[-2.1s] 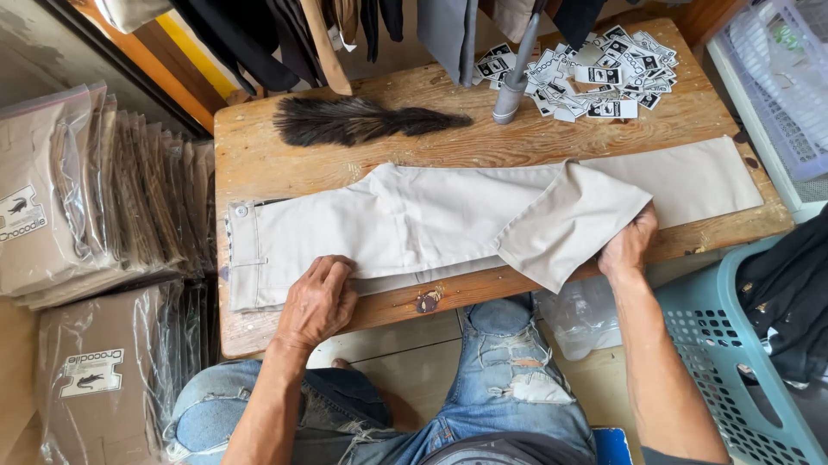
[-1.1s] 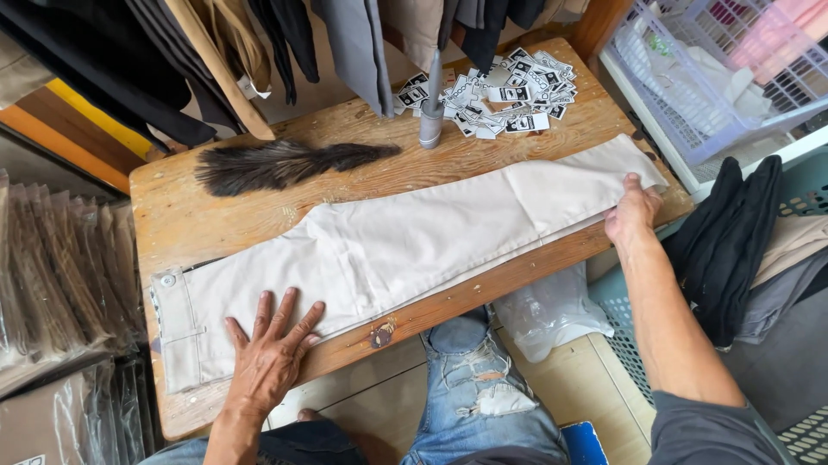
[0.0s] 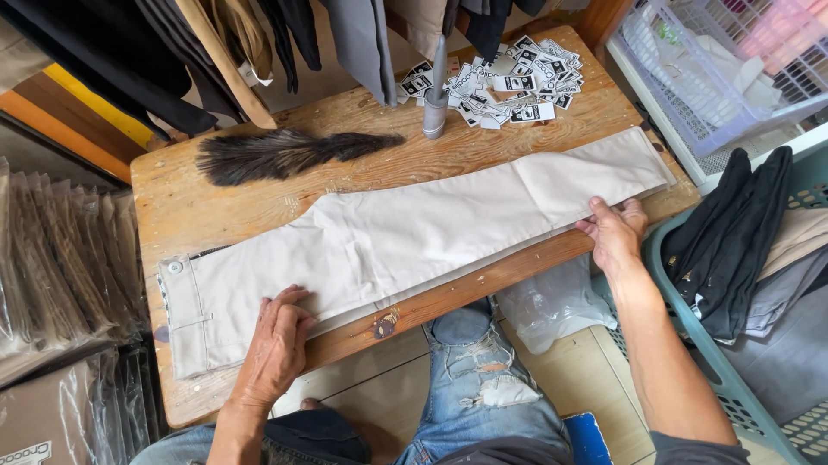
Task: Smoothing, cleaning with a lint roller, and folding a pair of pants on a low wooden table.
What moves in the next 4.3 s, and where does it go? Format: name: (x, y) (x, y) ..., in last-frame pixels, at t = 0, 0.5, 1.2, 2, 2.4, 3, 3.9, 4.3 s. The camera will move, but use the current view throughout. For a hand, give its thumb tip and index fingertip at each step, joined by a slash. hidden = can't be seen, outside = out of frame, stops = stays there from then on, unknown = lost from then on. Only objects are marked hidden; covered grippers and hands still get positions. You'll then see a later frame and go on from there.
left hand: (312, 321)/(306, 323) (350, 292)/(330, 251) (343, 311)/(313, 256) (342, 311)/(309, 256) (334, 315)/(303, 261) (345, 303)/(307, 251) (344, 303)/(298, 251) (344, 306)/(306, 252)
right hand: (595, 200)/(608, 196) (466, 219)/(467, 193) (629, 144)/(624, 128) (566, 136)/(570, 115) (485, 212)/(487, 175) (471, 201)/(488, 164) (397, 216)/(407, 182) (429, 234)/(428, 196)

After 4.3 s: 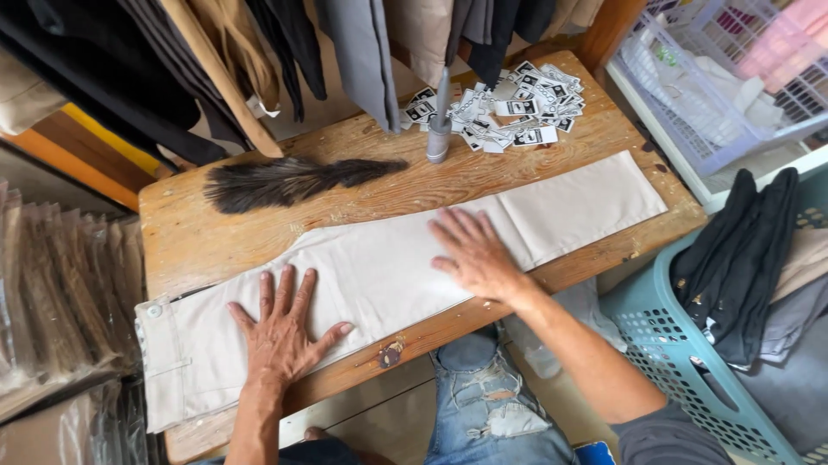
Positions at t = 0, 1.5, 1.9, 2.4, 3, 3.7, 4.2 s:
light beige pants: (414, 265) (414, 265) (414, 265) (414, 265) (414, 265) (443, 259) (433, 271)
left hand: (349, 328)/(312, 274) (283, 308)/(246, 276) (230, 308)/(170, 299) (326, 370)/(316, 342) (292, 362)/(294, 347) (219, 368)/(224, 352) (204, 298)/(217, 288)
right hand: (433, 256)/(431, 217) (414, 254)/(417, 222) (489, 232)/(495, 204) (499, 298)/(499, 283) (372, 337)/(365, 308) (579, 241)/(559, 232) (614, 157)/(582, 129)

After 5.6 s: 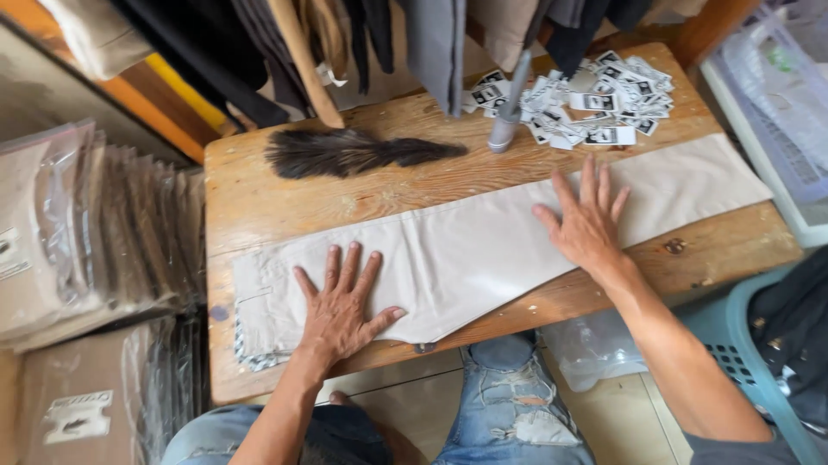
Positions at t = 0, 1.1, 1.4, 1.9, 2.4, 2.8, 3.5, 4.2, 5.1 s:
dark feather duster: (357, 152) (342, 145) (331, 131) (388, 246) (340, 343) (338, 304) (365, 359) (344, 375) (456, 272)
left hand: (401, 309)/(378, 256) (310, 308)/(268, 254) (292, 301)/(262, 251) (272, 298)/(260, 252) (195, 282)/(171, 264) (201, 266)/(183, 248) (197, 270)/(191, 260) (200, 280)/(195, 272) (323, 280)/(289, 232)
right hand: (538, 206)/(556, 174) (398, 160)/(391, 126) (400, 169)/(382, 147) (450, 282)/(435, 267) (394, 302)/(376, 296) (406, 289)/(390, 281) (422, 322)/(404, 310) (407, 348)/(386, 335) (504, 367)/(481, 330)

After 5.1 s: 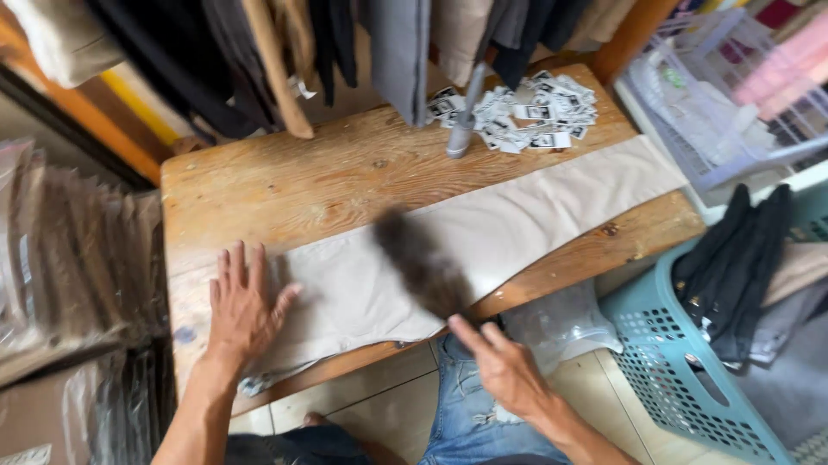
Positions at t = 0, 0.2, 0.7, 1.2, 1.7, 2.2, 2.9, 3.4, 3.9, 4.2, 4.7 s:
light beige pants: (468, 254) (468, 254) (468, 254) (468, 254) (468, 254) (468, 254) (468, 254) (534, 228) (522, 225) stops
dark feather duster: (424, 269) (491, 234) (604, 204) (701, 221) (360, 213) (309, 177) stops
gray lint roller: (466, 119) (466, 119) (466, 119) (466, 119) (466, 119) (466, 119) (440, 250) (538, 208) (445, 257) (422, 260) (366, 271)
left hand: (297, 287)/(256, 244) (335, 329)/(305, 268) (315, 335)/(287, 272) (316, 330)/(290, 268) (321, 332)/(287, 257) (314, 331)/(277, 254) (301, 318)/(229, 268) (397, 283)/(336, 251) (336, 286)/(318, 275) (334, 286)/(313, 273) (333, 285)/(312, 273)
right hand: (479, 349)/(455, 316) (549, 298)/(527, 268) (625, 284)/(616, 240) (680, 276)/(716, 246) (432, 219)/(408, 211) (359, 146)/(349, 116) (461, 272)/(471, 266) (550, 236)/(564, 234) (452, 289)/(446, 270) (434, 284)/(424, 266) (379, 300)/(369, 285)

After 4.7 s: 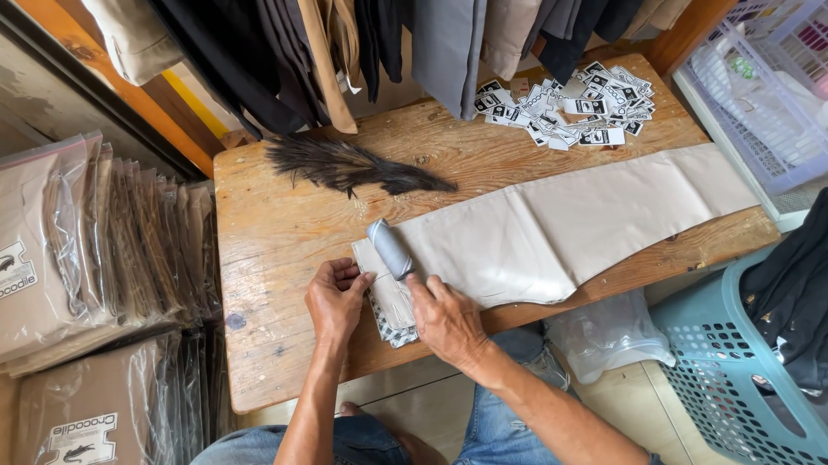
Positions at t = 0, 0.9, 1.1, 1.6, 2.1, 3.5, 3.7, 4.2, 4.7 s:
gray lint roller: (402, 265) (516, 226) (514, 225) (511, 227) (509, 229) (468, 245) (410, 277) (399, 277) (440, 309)
left hand: (372, 277)/(352, 264) (440, 213)/(441, 201) (444, 213)/(447, 201) (447, 209)/(462, 190) (432, 211)/(428, 190) (390, 340)/(380, 318) (388, 358)/(380, 324) (376, 374)/(377, 323) (367, 367)/(371, 320)
right hand: (417, 295)/(407, 279) (524, 250)/(525, 229) (524, 249)/(526, 228) (523, 251)/(525, 229) (524, 257)/(527, 234) (475, 279)/(468, 255) (436, 298)/(413, 281) (416, 304)/(396, 288) (454, 343)/(447, 319)

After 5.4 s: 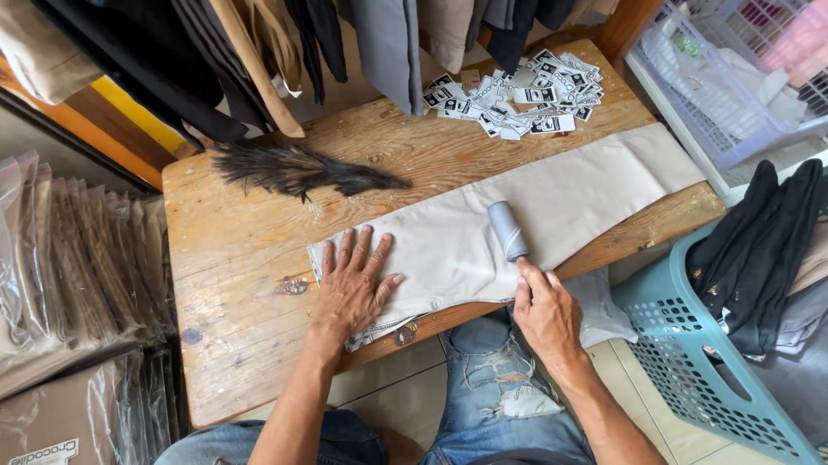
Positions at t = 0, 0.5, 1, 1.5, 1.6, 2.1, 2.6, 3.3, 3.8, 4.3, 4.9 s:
gray lint roller: (515, 249) (495, 241) (500, 221) (519, 210) stops
left hand: (403, 276)/(389, 237) (415, 290)/(377, 235) (418, 295)/(382, 235) (411, 233)/(411, 226) (424, 229)/(420, 225) (422, 229)/(419, 224) (412, 234)/(414, 217) (430, 231)/(425, 209) (421, 219)/(417, 204) (478, 291)/(473, 293) (502, 337)/(492, 271)
right hand: (520, 282)/(518, 261) (503, 271)/(496, 249) (505, 252)/(501, 232) (525, 239)/(521, 221) stops

